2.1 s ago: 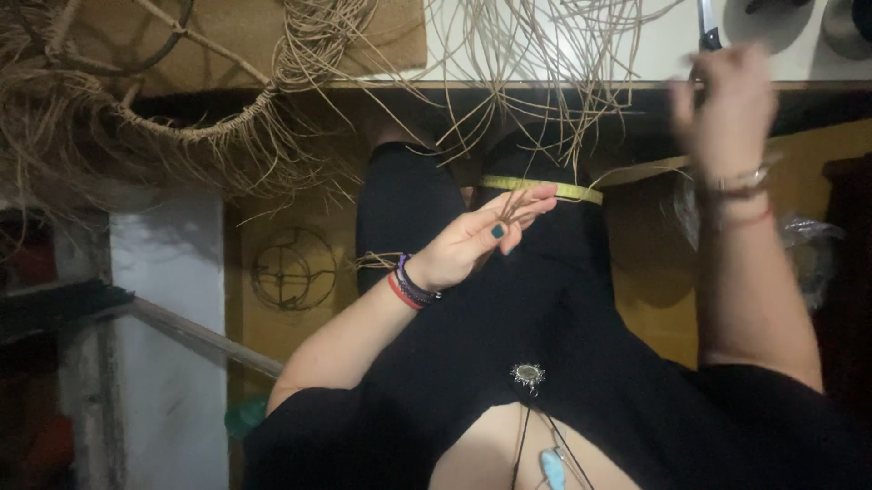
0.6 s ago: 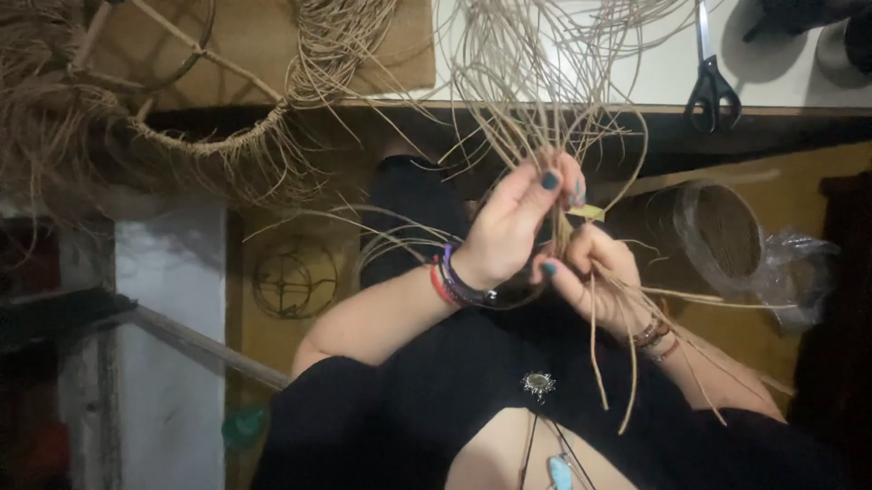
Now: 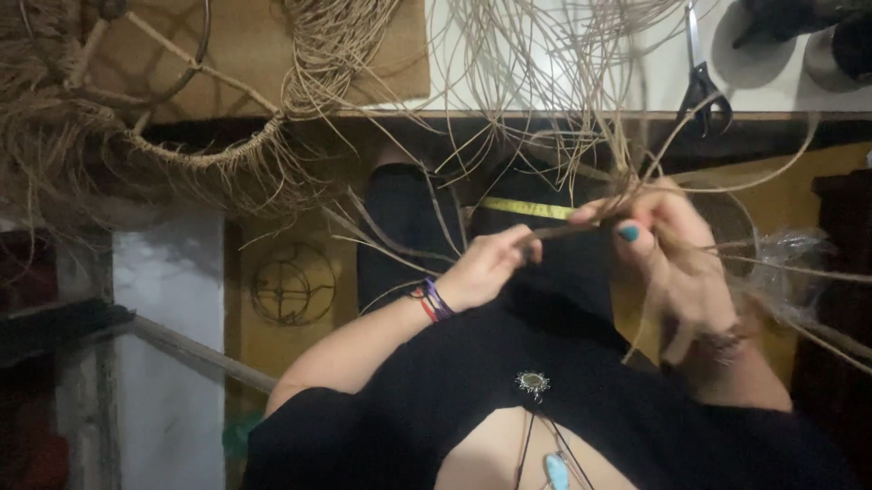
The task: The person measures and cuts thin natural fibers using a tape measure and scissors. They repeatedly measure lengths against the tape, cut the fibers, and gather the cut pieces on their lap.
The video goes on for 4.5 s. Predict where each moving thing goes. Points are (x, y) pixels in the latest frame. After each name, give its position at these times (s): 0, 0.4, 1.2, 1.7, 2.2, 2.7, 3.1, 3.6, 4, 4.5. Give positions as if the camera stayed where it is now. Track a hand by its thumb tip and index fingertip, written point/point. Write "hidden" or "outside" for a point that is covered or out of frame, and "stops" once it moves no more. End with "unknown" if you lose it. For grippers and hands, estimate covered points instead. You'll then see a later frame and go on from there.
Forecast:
yellow tape measure: (529, 208) (529, 208) (551, 206) (518, 261) (499, 303) (495, 312) (498, 329) (486, 335) (490, 296) (485, 304)
bundle of cut tan fibers: (606, 211) (671, 174) hidden hidden hidden hidden hidden hidden hidden hidden
long tan fiber strands: hidden hidden (565, 196) (519, 229) (534, 233) (531, 235) (492, 254) (503, 258) (567, 226) (536, 219)
left hand: (526, 249)/(537, 260) (525, 59)/(548, 72) (511, 222)/(533, 208) (522, 277)/(523, 266) (467, 292)/(465, 287) (474, 295)/(467, 292) (500, 317)/(490, 311) (508, 325)/(501, 319) (435, 287)/(428, 287) (457, 286)/(460, 277)
right hand: (624, 227)/(631, 238) (661, 137)/(671, 144) (585, 205)/(577, 192) (540, 241)/(532, 247) (561, 256)/(553, 257) (559, 259)/(551, 261) (523, 271)/(513, 277) (525, 278)/(512, 283) (580, 244)/(570, 236) (557, 247)/(540, 253)

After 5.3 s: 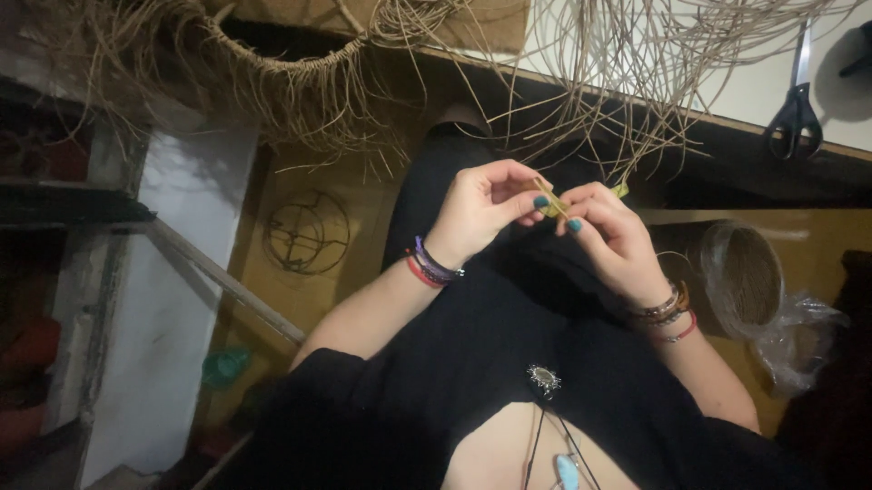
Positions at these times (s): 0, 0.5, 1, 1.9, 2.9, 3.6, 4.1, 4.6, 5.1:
yellow tape measure: (553, 207) (547, 202) (514, 188) (551, 232) (568, 239) (535, 222) (569, 239) (551, 218) (592, 246)
long tan fiber strands: (550, 199) (550, 198) (517, 184) (565, 229) (574, 234) (541, 221) (577, 236) (554, 212) (598, 243)
left hand: (546, 200)/(547, 183) (522, 172)/(525, 166) (402, 110)/(399, 111) (544, 208)/(541, 189) (556, 225)/(568, 208) (444, 197)/(446, 201) (563, 230)/(561, 232) (454, 188)/(454, 202) (587, 240)/(590, 226)
right hand: (571, 219)/(557, 232) (574, 217)/(559, 207) (625, 251)/(611, 252) (583, 234)/(578, 234) (590, 236)/(583, 243) (637, 245)/(629, 253) (600, 243)/(589, 248) (661, 239)/(652, 251) (608, 246)/(605, 261)

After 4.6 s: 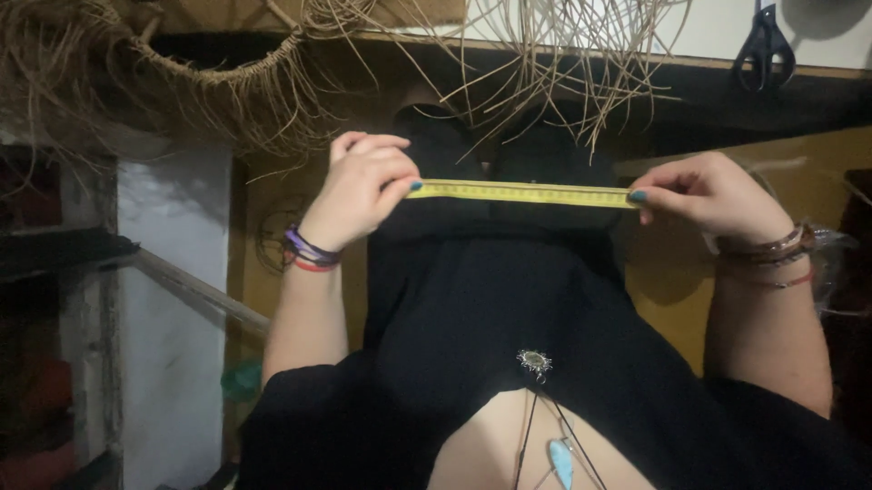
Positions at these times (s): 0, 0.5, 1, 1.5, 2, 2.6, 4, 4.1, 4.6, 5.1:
black-handled scissors: (764, 38) (764, 38) (764, 38) (764, 38) (764, 38) (764, 38) (764, 38) (764, 38) (808, 70) (736, 256)
yellow tape measure: (520, 192) (564, 215) (555, 204) (553, 196) (556, 193) (559, 193) (517, 155) stops
long tan fiber strands: (520, 186) (569, 212) (554, 202) (546, 197) (545, 194) (546, 195) (663, 211) (660, 205) (642, 187) (606, 152)
left hand: (413, 177)/(416, 191) (556, 211)/(558, 195) (495, 195)/(497, 203) (469, 188)/(470, 197) (449, 185)/(448, 198) (449, 187)/(450, 199) (652, 212)/(654, 222) (645, 207)/(646, 216) (627, 191)/(624, 201) (593, 158)/(594, 171)
right hand: (635, 198)/(629, 211) (580, 213)/(579, 229) (621, 212)/(608, 219) (629, 206)/(613, 213) (641, 207)/(624, 215) (638, 202)/(631, 216) (710, 185)/(697, 177) (749, 141)/(749, 122) (742, 108)/(797, 88) (672, 294)/(654, 254)

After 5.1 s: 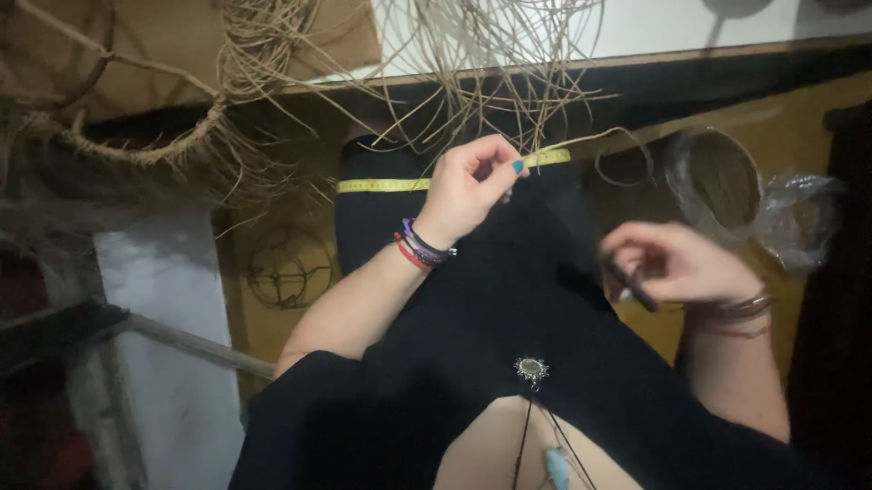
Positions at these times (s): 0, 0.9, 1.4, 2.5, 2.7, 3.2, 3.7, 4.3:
black-handled scissors: (627, 279) (535, 230) (681, 30) (677, 14) stops
long tan fiber strands: (531, 157) (516, 216) (518, 211) (486, 179) (490, 180) (447, 146) (513, 216) (477, 208)
left hand: (520, 164)/(523, 177) (519, 226)/(513, 238) (514, 224)/(510, 239) (483, 155)/(485, 142) (486, 162)/(489, 149) (356, 107)/(361, 98) (485, 193)/(474, 159) (347, 225)/(345, 223)
right hand: (626, 286)/(604, 247) (529, 270)/(529, 254) (678, 71)/(704, 43) (483, 192)/(465, 202) (482, 192)/(466, 212) (544, 192)/(532, 197) (536, 219)/(538, 220) (626, 216)/(619, 213)

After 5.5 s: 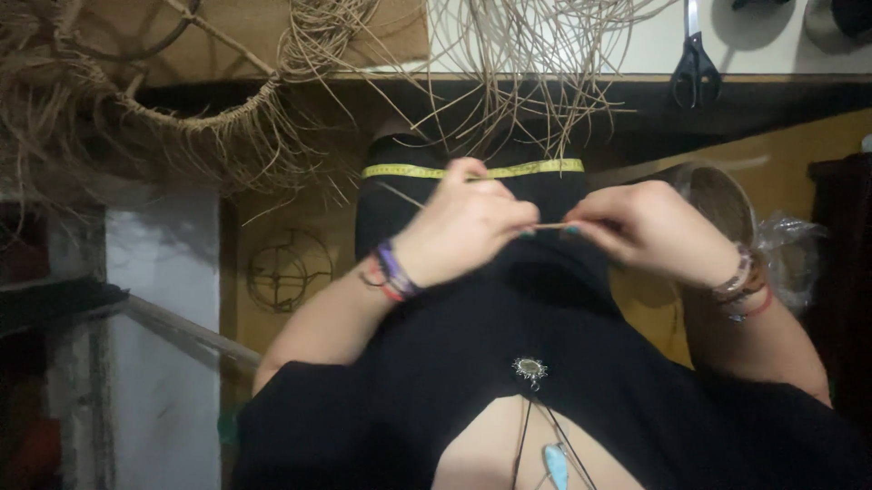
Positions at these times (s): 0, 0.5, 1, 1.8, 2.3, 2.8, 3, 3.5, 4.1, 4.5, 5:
black-handled scissors: (695, 52) (695, 52) (695, 52) (695, 52) (695, 52) (685, 77) (684, 82) (610, 240) (559, 217) (558, 225) (680, 61)
long tan fiber strands: (548, 226) (521, 223) (518, 205) (520, 208) (575, 225) (579, 190) (568, 187) (536, 191) (532, 215) (531, 230) (526, 198)
left hand: (528, 222)/(519, 226) (461, 235)/(462, 179) (417, 194)/(419, 204) (462, 206)/(447, 215) (583, 236)/(587, 201) (563, 197)/(563, 221) (552, 194)/(551, 214) (518, 201)/(515, 206) (522, 223)/(518, 235) (526, 231)/(520, 259) (517, 206)/(520, 235)
right hand: (575, 231)/(569, 226) (579, 226)/(576, 220) (625, 222)/(622, 219) (589, 211)/(588, 217) (580, 225)/(587, 221) (669, 106)/(702, 84) (677, 110)/(706, 98) (616, 299)/(577, 256) (546, 278)/(541, 241) (550, 282)/(538, 249) (656, 108)/(685, 71)

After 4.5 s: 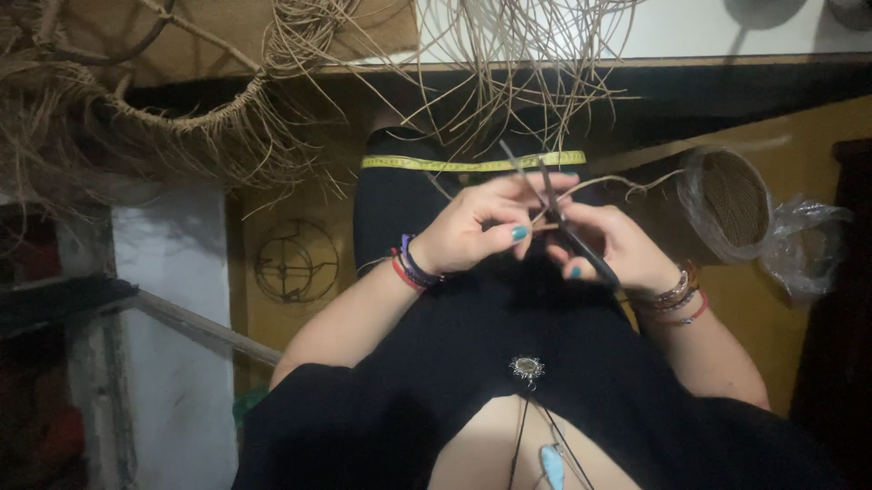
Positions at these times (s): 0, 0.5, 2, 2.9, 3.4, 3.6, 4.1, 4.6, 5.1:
black-handled scissors: (561, 220) (698, 37) (688, 22) stops
long tan fiber strands: (534, 225) (529, 190) (511, 159) (551, 216) (492, 180) (518, 205) (585, 165) (541, 178) (530, 189)
left hand: (529, 227)/(523, 255) (520, 199)/(523, 229) (492, 126)/(510, 124) (538, 224)/(541, 204) (325, 173)/(329, 181) (434, 194)/(445, 151) (523, 175)/(530, 184) (508, 184)/(515, 186) (454, 203)/(456, 192)
right hand: (554, 277)/(544, 242) (671, 88)/(704, 47) (520, 175)/(509, 194) (556, 218)/(558, 218) (654, 200)/(649, 195) (618, 212)/(612, 205) (648, 172)/(643, 163) (578, 209)/(571, 143) (613, 209)/(644, 207)

